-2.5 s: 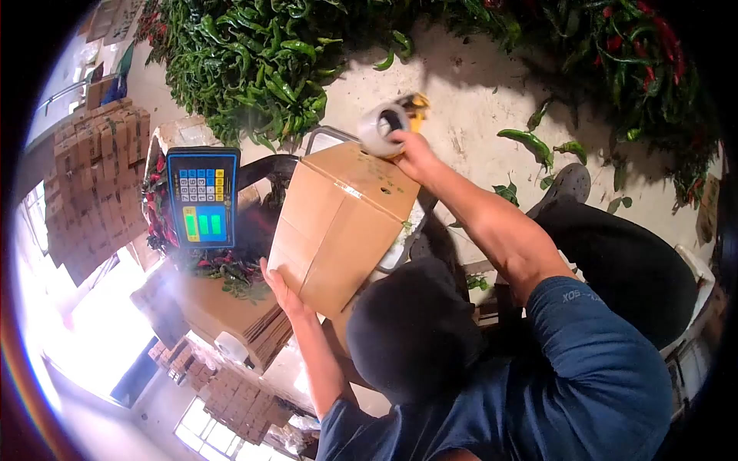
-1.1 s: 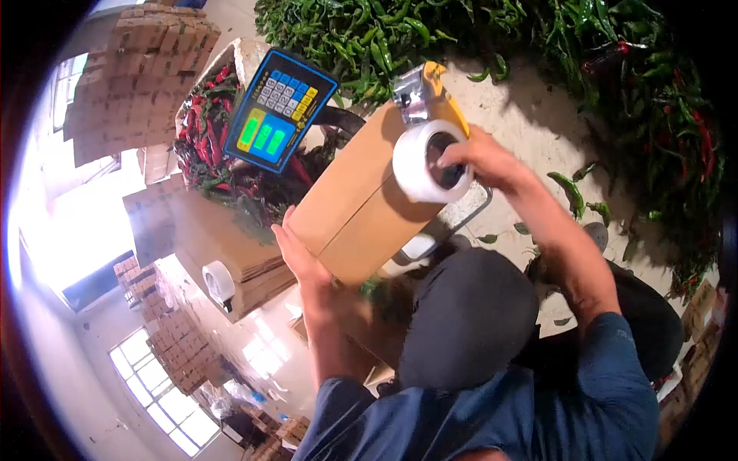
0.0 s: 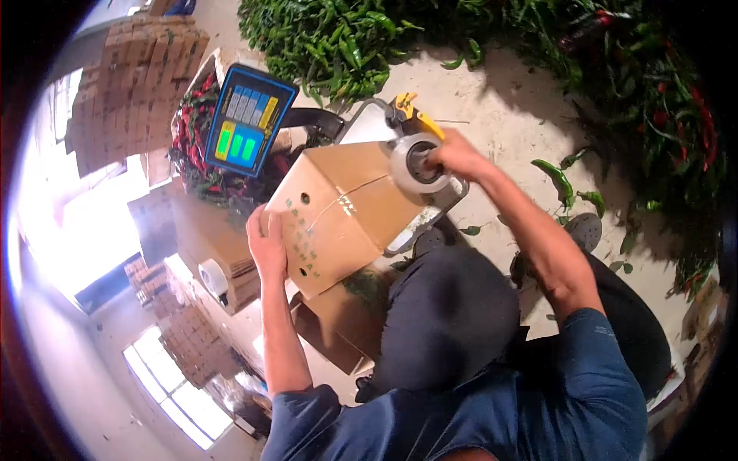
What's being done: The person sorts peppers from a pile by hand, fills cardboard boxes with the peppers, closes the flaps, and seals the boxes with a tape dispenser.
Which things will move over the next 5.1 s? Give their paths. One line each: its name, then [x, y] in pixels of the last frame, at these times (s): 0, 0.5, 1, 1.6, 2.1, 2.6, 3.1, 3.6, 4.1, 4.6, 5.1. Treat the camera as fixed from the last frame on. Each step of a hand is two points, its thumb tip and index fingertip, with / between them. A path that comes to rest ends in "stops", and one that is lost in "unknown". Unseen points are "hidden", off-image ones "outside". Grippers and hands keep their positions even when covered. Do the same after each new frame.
taped cardboard box with green print: [340, 216] [342, 222] [342, 212] [342, 202] [336, 204] [340, 207] [341, 207] [342, 212] [344, 218] [348, 204] [362, 233]
yellow tape dispenser with roll: [415, 148] [404, 157] [434, 229] [451, 241] [414, 165] [409, 169] [442, 253] [446, 232] [500, 207] [487, 184] [493, 176]
left hand: [273, 218]/[265, 208] [274, 217]/[267, 210] [281, 236]/[270, 228] [296, 246]/[308, 235] [283, 211]/[258, 197] [293, 245]/[306, 242] [293, 255]/[313, 239] [314, 270]/[321, 253] [310, 272]/[329, 253] [257, 248]/[274, 236] [276, 301]/[287, 292]
right hand: [431, 161]/[421, 150] [416, 154]/[375, 137] [443, 242]/[442, 195] [474, 250]/[447, 211] [438, 181]/[398, 156] [426, 190]/[400, 155] [459, 270]/[442, 233] [464, 252]/[429, 226] [505, 222]/[494, 202] [436, 182]/[444, 173] [377, 194]/[383, 196]

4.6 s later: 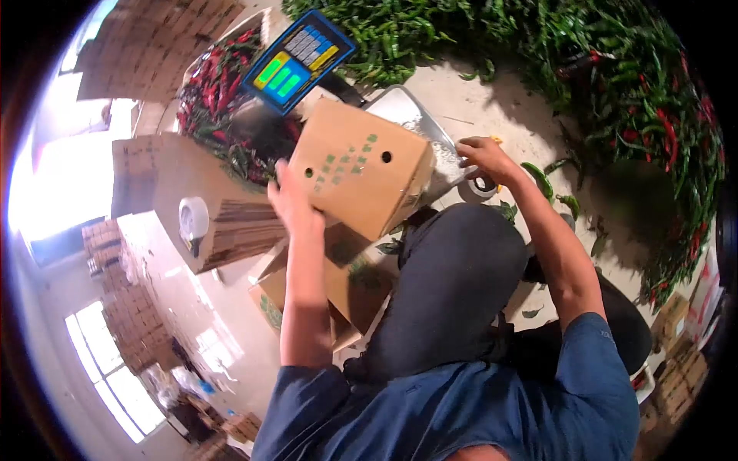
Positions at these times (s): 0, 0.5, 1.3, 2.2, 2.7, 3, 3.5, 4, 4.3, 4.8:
taped cardboard box with green print: [360, 167] [364, 200] [243, 348] [277, 317] [277, 317] [277, 317] hidden hidden hidden hidden
open cardboard box with green print: [329, 288] [329, 288] [329, 288] [305, 297] [337, 184] [358, 164] [375, 145] [378, 143] [369, 128] [369, 128]
small handful of green peppers: [539, 180] [539, 180] [539, 180] [539, 180] [539, 180] [539, 180] [536, 169] [574, 196] [578, 175] [587, 189]
left hand: [282, 163]/[293, 166] [272, 238]/[281, 239] [241, 367]/[248, 355] [322, 328]/[327, 312] [302, 228]/[298, 217] [301, 212]/[301, 205] [310, 217]/[317, 218] [301, 215]/[309, 216] [289, 167]/[262, 150] [562, 140]/[566, 124]
right hand: [458, 145]/[458, 147] [400, 152]/[399, 160] [205, 357]/[188, 327] [303, 232]/[300, 230] [404, 160]/[415, 148] [588, 144]/[587, 125] [539, 177]/[539, 171] [576, 204]/[581, 196] [574, 179]/[580, 182] [585, 193]/[589, 190]

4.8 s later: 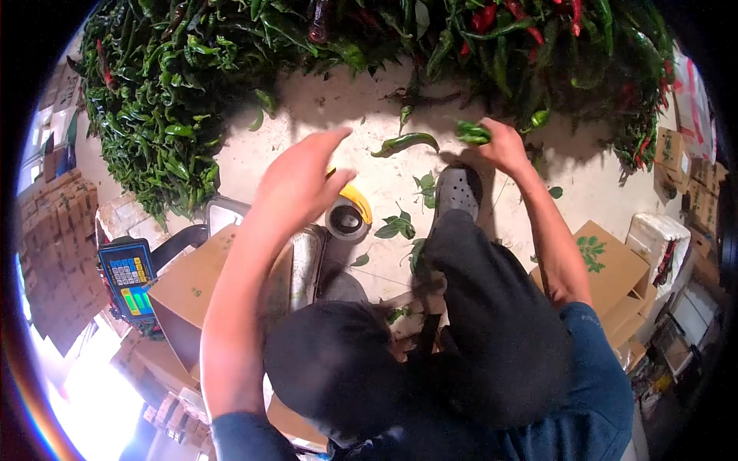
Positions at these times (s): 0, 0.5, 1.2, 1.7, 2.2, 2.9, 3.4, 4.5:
small handful of green peppers: [473, 134] [433, 150] [391, 115] [389, 145] [401, 129] [509, 245] [573, 252] hidden
dark reddish pepper: [432, 99] [433, 97] [350, 125] [335, 129] [384, 147] [663, 283] hidden hidden
left hand: [347, 169]/[342, 130] [406, 108]/[401, 94] [365, 148]/[358, 143] [350, 147]/[347, 144] [406, 151]/[404, 150] [656, 339]/[653, 298] [557, 438]/[573, 415] [277, 410]/[267, 366]
right hand: [471, 143]/[476, 131] [456, 144]/[454, 136] [407, 110]/[406, 103] [409, 151]/[398, 133] [407, 140]/[405, 127] [540, 216]/[543, 200] [588, 248]/[583, 233] [362, 213]/[349, 149]

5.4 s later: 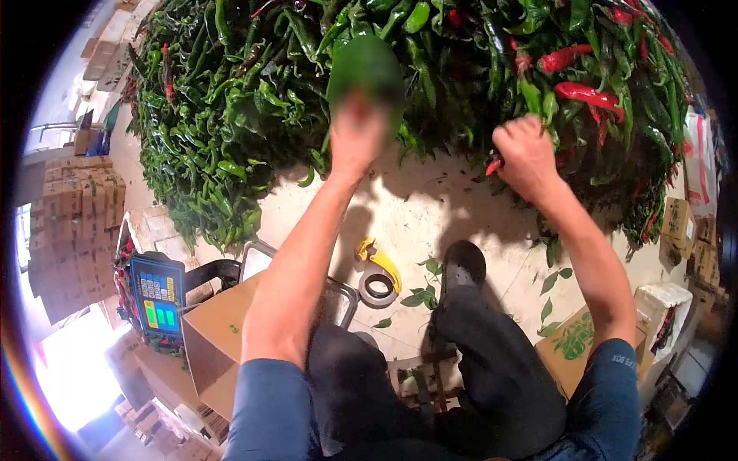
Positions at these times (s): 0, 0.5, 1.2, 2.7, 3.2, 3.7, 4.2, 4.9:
bunch of red and green peppers: [496, 165] [510, 201] [500, 213] [538, 237] [578, 279] [667, 414] [608, 389] hidden
bunch of red and dark peppers: [359, 107] [413, 117] [424, 221] [428, 205] [527, 243] [674, 400] [620, 397] hidden
left hand: [385, 117]/[375, 119] [431, 109]/[422, 104] [436, 237]/[423, 224] [420, 215]/[413, 200] [532, 278]/[541, 225] unknown
right hand: [507, 153]/[504, 142] [513, 175]/[511, 171] [496, 217]/[498, 205] [533, 234]/[532, 231] [589, 278]/[579, 235] unknown

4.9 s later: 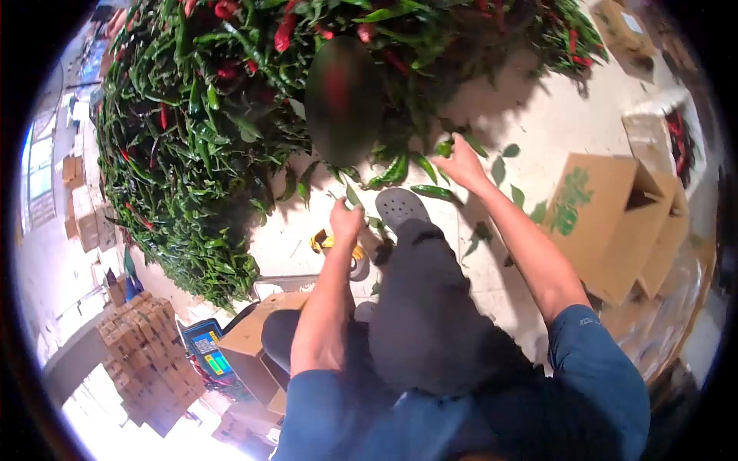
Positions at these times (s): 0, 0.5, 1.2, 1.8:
bunch of green peppers: hidden [363, 128] [359, 179] [341, 188]
bunch of long green peppers: hidden [402, 135] [404, 180] [424, 179]
left hand: [358, 206]/[343, 198] [371, 121]/[358, 121] [358, 192]/[354, 180] [394, 177]/[377, 169]
right hand: [435, 160]/[456, 134] [395, 122]/[399, 118] [402, 180]/[396, 174] [424, 165]/[429, 147]

